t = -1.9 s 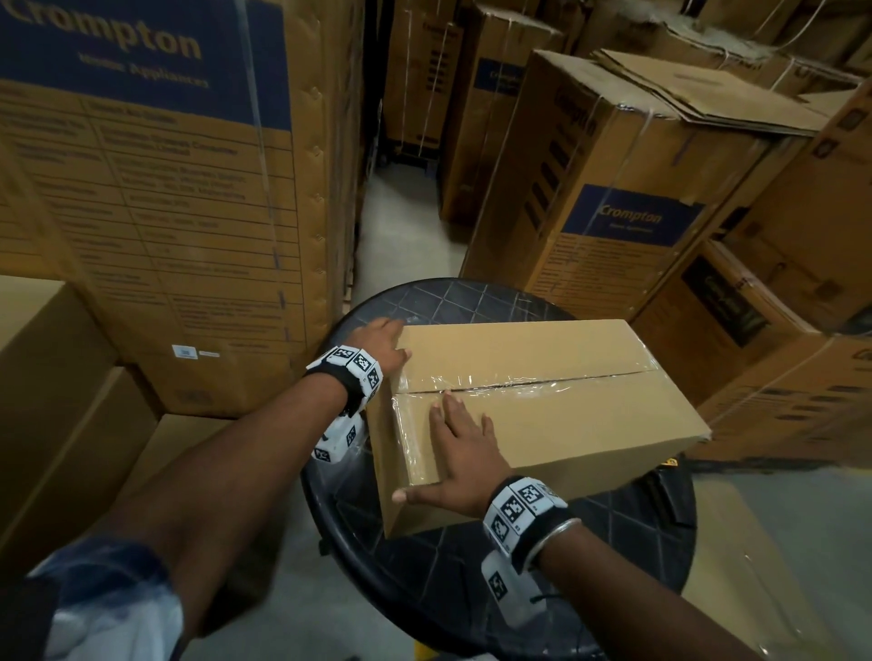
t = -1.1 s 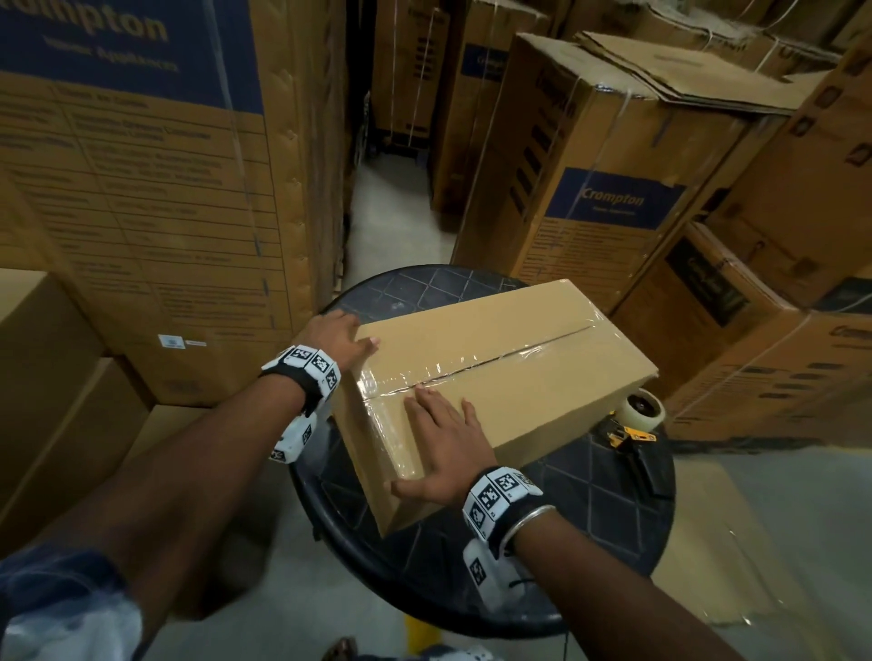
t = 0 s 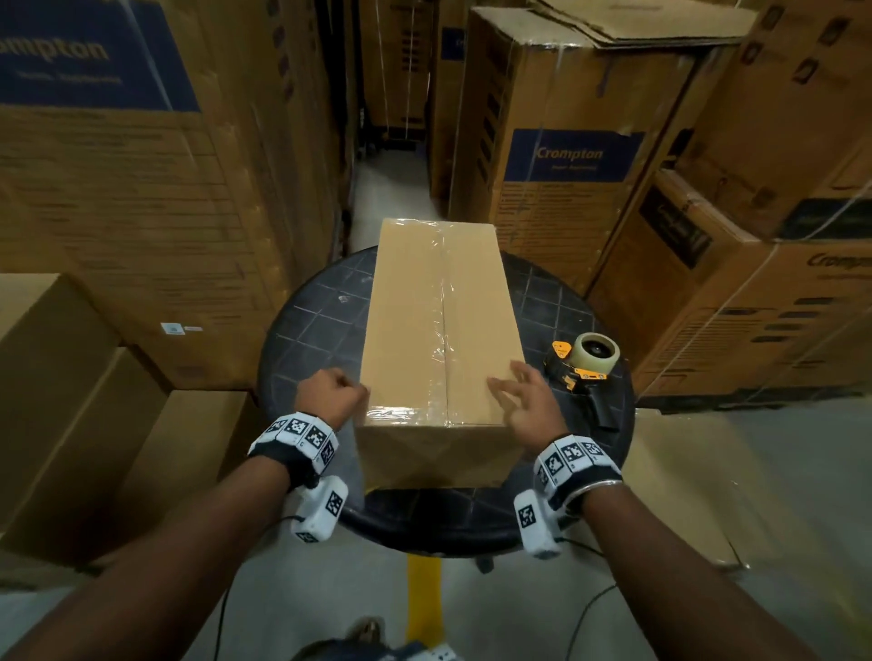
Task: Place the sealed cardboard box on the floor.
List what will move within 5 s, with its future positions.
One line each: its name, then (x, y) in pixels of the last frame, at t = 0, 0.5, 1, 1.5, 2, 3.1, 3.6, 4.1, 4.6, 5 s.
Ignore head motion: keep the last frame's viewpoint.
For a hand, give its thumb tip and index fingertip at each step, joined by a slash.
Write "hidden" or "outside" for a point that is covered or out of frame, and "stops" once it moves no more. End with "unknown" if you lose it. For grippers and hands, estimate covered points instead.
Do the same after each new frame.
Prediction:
taped cardboard box: (439, 334) (444, 334) (540, 285) (758, 341) (829, 394) (782, 424) (757, 435) (748, 433) (754, 435) (766, 436)
left hand: (365, 389)/(355, 393) (398, 367)/(384, 362) (492, 309)/(477, 296) (755, 367)/(716, 354) (846, 414)/(810, 401) (799, 445)/(792, 438) (780, 472)/(772, 465) (794, 490)/(786, 485) (807, 493)/(802, 486) (797, 468)/(776, 469)
right hand: (500, 409)/(489, 384) (495, 367)/(521, 373) (600, 328)/(631, 346) outside outside outside (855, 472)/(868, 478) (854, 498)/(856, 485) (864, 507)/(859, 489) (845, 493)/(855, 491)

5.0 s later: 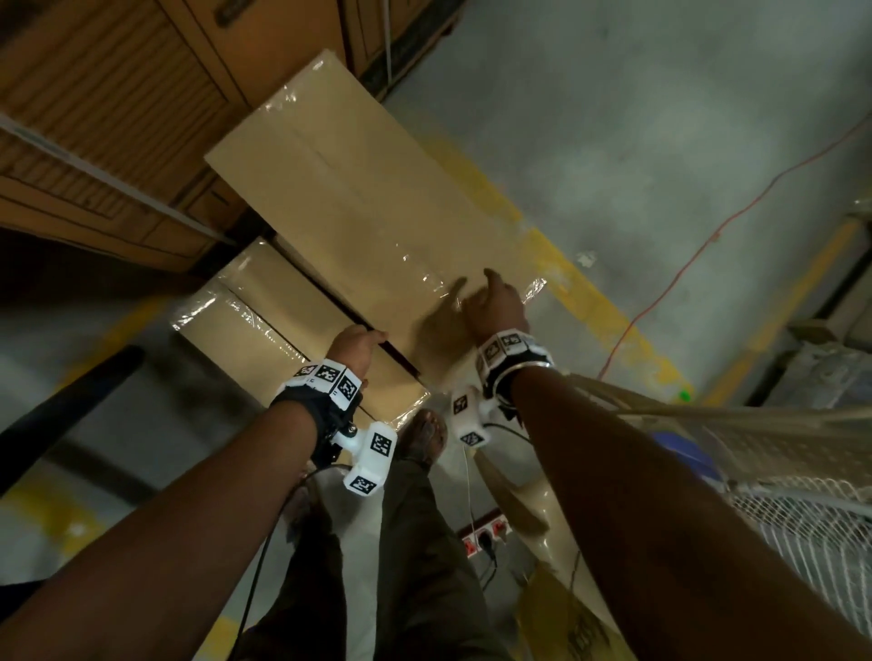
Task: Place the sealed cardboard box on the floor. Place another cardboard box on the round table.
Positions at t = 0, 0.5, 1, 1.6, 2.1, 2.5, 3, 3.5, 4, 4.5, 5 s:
left hand: (384, 335)/(373, 332) (289, 401)/(292, 379) outside outside outside outside outside outside outside outside outside
right hand: (466, 300)/(484, 269) (409, 386)/(420, 361) (152, 605)/(191, 549) outside outside outside outside outside outside outside outside

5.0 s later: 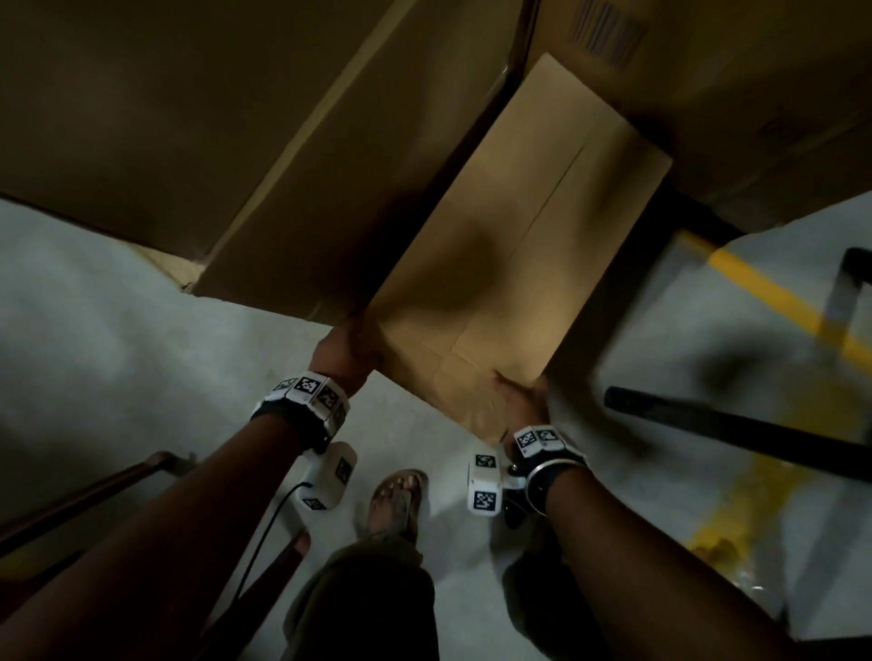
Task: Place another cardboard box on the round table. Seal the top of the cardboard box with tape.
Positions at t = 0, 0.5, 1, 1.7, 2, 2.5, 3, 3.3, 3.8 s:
plain cardboard box: (515, 252) (570, 298) hidden hidden hidden hidden hidden hidden hidden
left hand: (378, 354)/(366, 316) (388, 363)/(344, 275) unknown
right hand: (490, 377)/(523, 368) (686, 429)/(692, 415) unknown

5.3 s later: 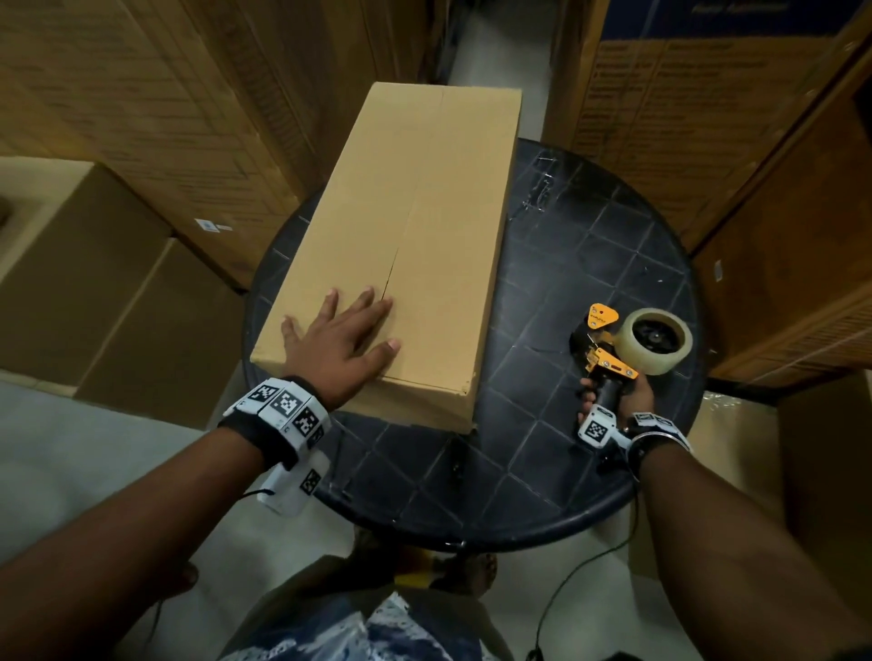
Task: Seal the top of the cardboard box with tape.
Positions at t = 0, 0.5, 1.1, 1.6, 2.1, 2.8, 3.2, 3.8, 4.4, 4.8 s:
plain cardboard box: (402, 245) (434, 252) (470, 265) (465, 300) (466, 326) stops
orange tape dispenser: (624, 354) (602, 285) (479, 204) (401, 208) (373, 193) (378, 117) (394, 111) (421, 144) (419, 146) (407, 118)
left hand: (396, 340)/(390, 294) (332, 286)/(328, 249) (319, 268)/(322, 253) (310, 319)/(317, 281) (296, 220)/(302, 230) (318, 131)/(348, 138) (346, 137)/(345, 138) (388, 163)/(388, 167) (385, 189)/(385, 191) (330, 108)/(385, 138)
right hand: (635, 365)/(589, 381) (616, 289)/(572, 326) (470, 198)/(441, 263) (403, 191)/(376, 263) (382, 177)/(344, 265) (382, 96)/(337, 193) (402, 94)/(361, 196) (417, 131)/(401, 230) (419, 127)/(395, 224) (398, 92)/(387, 202)

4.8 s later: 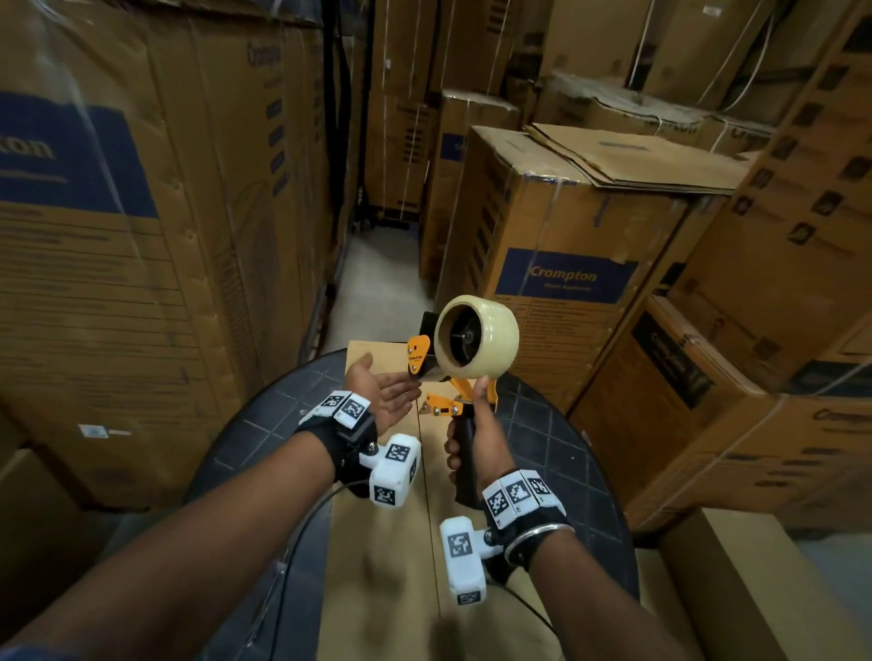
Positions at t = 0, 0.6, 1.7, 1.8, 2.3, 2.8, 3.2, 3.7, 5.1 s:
orange tape dispenser: (463, 379) (427, 367) (435, 361) (436, 357) (438, 352) (443, 339) (442, 340) (443, 337) (431, 347)
left hand: (373, 357)/(416, 379) (367, 339)/(404, 366) (389, 342)/(405, 398) (391, 339)/(407, 392) (403, 334)/(410, 349) (412, 336)/(413, 342) (412, 341)/(408, 343) stops
right hand: (483, 375)/(448, 437) (441, 363)/(416, 427) (454, 356)/(420, 417) (453, 353)/(422, 414) (455, 345)/(424, 401) (462, 335)/(426, 383) (462, 336)/(424, 384) (462, 333)/(425, 379) (445, 337)/(419, 390)

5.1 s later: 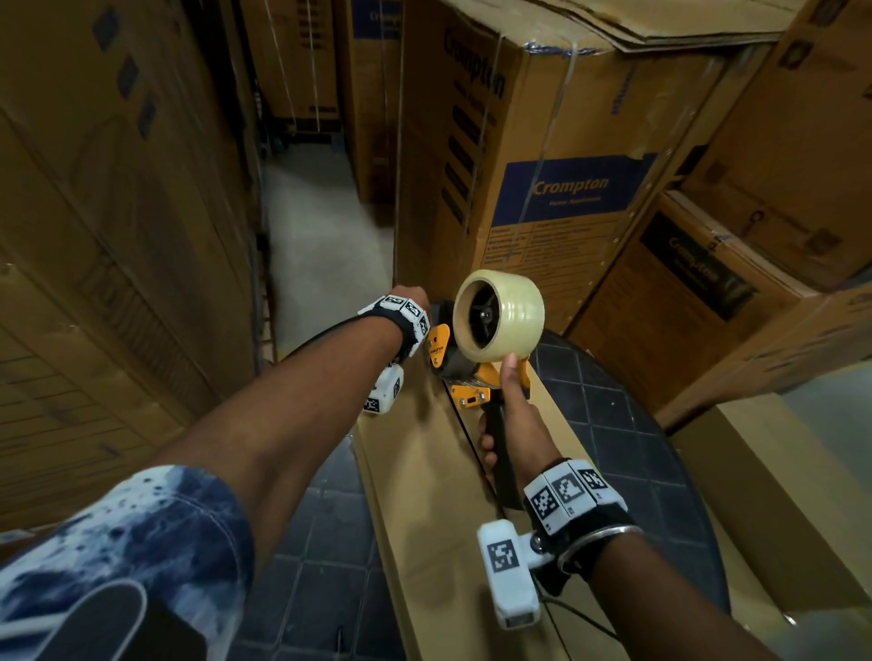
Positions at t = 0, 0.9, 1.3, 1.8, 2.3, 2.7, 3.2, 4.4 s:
orange tape dispenser: (486, 365) (491, 390) (510, 434) (509, 434) (509, 437) (546, 519) (544, 520) (594, 628)
left hand: (417, 337)/(421, 325) (430, 331)/(418, 326) (441, 338)/(420, 332) (442, 404)/(468, 375) (450, 404)/(461, 375) (449, 405)/(461, 372) (478, 463)/(488, 427) (501, 517)/(511, 469)
right hand: (508, 349)/(482, 430) (520, 381)/(484, 452) (539, 430)/(513, 508) (536, 418)/(514, 500) (536, 428)/(516, 509) (582, 517)/(561, 604) (579, 518)/(550, 596) (635, 629)/outside

